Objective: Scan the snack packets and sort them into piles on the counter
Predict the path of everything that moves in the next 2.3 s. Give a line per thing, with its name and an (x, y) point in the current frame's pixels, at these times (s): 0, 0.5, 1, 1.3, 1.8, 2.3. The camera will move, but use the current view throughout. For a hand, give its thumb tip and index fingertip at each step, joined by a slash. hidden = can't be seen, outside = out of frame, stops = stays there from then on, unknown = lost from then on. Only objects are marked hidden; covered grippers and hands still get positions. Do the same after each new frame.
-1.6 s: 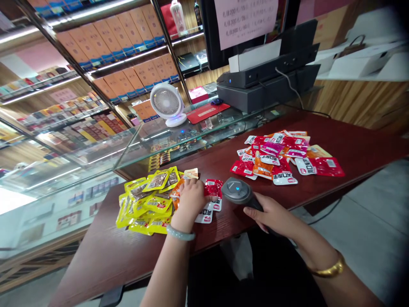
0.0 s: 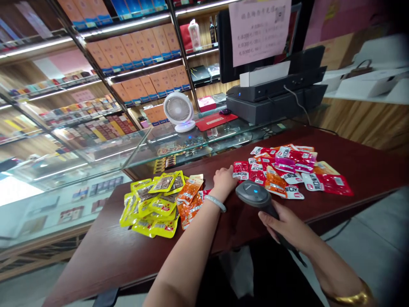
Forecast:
gray handheld barcode scanner: (258, 198) (239, 203) (242, 197) (250, 195) (267, 189) (258, 194)
orange snack packet: hidden hidden (216, 187) (225, 183) (253, 199) (250, 204)
left hand: (240, 177)/(232, 166) (191, 192)/(184, 187) (217, 196)/(211, 185) (224, 188)/(221, 181) (246, 195)/(238, 185) (220, 198)/(214, 188)
right hand: (256, 210)/(254, 206) (238, 217)/(238, 213) (239, 209)/(238, 204) (247, 207)/(247, 204) (263, 200)/(266, 207) (255, 207)/(255, 208)

